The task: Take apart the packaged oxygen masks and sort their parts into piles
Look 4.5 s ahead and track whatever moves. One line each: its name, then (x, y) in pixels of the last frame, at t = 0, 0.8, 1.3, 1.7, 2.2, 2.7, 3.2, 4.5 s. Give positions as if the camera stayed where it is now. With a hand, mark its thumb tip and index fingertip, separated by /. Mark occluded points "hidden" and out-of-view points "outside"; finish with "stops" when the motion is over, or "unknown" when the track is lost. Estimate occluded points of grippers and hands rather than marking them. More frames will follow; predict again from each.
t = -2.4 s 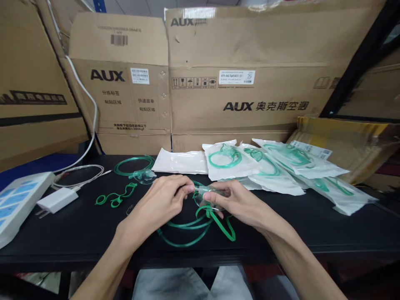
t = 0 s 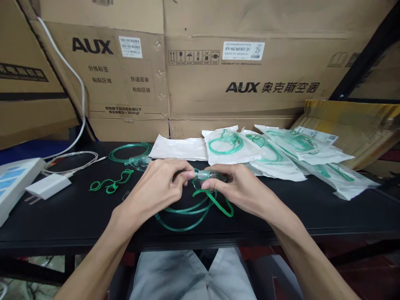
left hand: (186, 173)/(192, 179) (191, 170)/(192, 169) (185, 172)/(190, 175) (183, 170)/(189, 175) (184, 171)/(190, 178) (192, 172)/(197, 169) (191, 168)/(199, 171) (191, 170)/(194, 175)
right hand: (200, 181)/(203, 187) (196, 179)/(209, 188) (194, 179)/(205, 189) (192, 179)/(200, 186) (193, 180)/(195, 181) (198, 177)/(208, 187) (204, 171)/(208, 191) (198, 179)/(200, 175)

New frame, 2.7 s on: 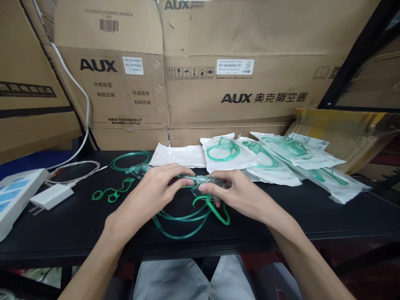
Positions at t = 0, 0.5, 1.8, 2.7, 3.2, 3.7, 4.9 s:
clear oxygen mask with green strap: (207, 184) (208, 187) (206, 182) (222, 217) (227, 216) (239, 177) (226, 142)
coiled green oxygen tubing: (181, 212) (181, 212) (182, 213) (185, 203) (179, 233) (192, 217) (218, 182)
left hand: (191, 180)/(195, 177) (189, 176)/(197, 179) (189, 178)/(193, 182) (196, 229)/(187, 217) (200, 247)/(195, 268) (188, 182)/(188, 175) (192, 164)/(192, 160)
right hand: (196, 185)/(206, 194) (201, 179)/(206, 198) (196, 187)/(198, 182) outside unknown

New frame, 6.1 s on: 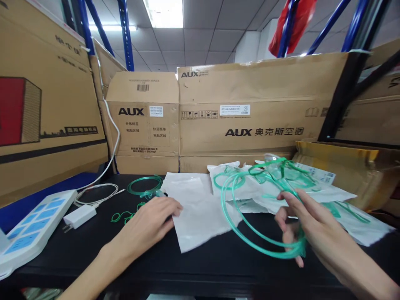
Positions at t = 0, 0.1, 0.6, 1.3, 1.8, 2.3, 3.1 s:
clear oxygen mask with green strap: (276, 168) (277, 177) (270, 203) (255, 210) (232, 224) (225, 238) (225, 229)
coiled green oxygen tubing: (262, 217) (271, 236) (264, 267) (244, 274) (228, 293) (221, 291) (240, 297)
white packaging pouch: (198, 208) (197, 217) (195, 211) (193, 215) (189, 211) (195, 210) (185, 216)
left hand: (172, 213)/(178, 215) (171, 224)/(184, 228) (195, 252)/(203, 242) (206, 212)/(205, 221) (212, 213)/(216, 212) (224, 219)/(229, 211) (214, 243)/(230, 213)
right hand: (276, 193)/(278, 197) (283, 208)/(284, 210) (275, 230)/(272, 225) (257, 241)/(256, 244) (249, 262)/(241, 245) (242, 259)/(232, 254) (233, 232)/(233, 236)

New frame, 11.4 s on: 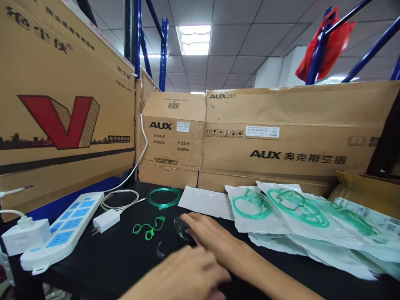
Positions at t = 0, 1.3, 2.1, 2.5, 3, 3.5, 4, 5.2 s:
clear oxygen mask without strap: (184, 227) (228, 258) (232, 256) (236, 262) (241, 266) (239, 263) (242, 259) (244, 246)
small metal nose clip: (159, 249) (217, 251) (216, 239) (225, 243) (230, 247) (229, 245) (228, 242) (231, 230)
left hand: (202, 279)/(212, 266) (215, 249)/(217, 258) (220, 245)/(210, 249) (230, 242)/(224, 252) (236, 246)/(226, 256) (241, 245)/(229, 255) (236, 239)/(225, 252) (235, 231)/(231, 241)
right hand: (193, 231)/(182, 227) (225, 256)/(219, 247) (229, 253)/(224, 247) (231, 255)/(228, 231) (225, 252)/(219, 241) (226, 253)/(224, 243) (228, 248)/(225, 237) (229, 243)/(224, 235)

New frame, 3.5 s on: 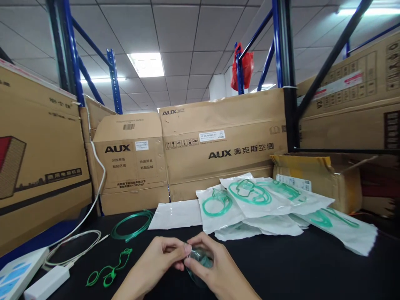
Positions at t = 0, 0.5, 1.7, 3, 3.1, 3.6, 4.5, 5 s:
clear oxygen mask without strap: (200, 265) (199, 260) (200, 246) (202, 248) (203, 249) (203, 251) (201, 257) (200, 257)
small metal nose clip: (189, 251) (187, 248) (188, 235) (191, 240) (191, 240) (193, 239) (194, 243) (194, 246)
left hand: (196, 247)/(193, 261) (192, 242)/(188, 259) (189, 234)/(190, 246) (189, 243)/(193, 232) (189, 243)/(193, 232) (189, 242)/(192, 239) (192, 247)/(188, 254) (193, 248)/(188, 255)
right hand: (188, 260)/(186, 251) (186, 254)/(184, 245) (187, 249)/(184, 243) (191, 239)/(193, 242) (191, 240)/(192, 241) (192, 244)/(194, 243) (192, 250)/(194, 250) (193, 254)/(193, 252)

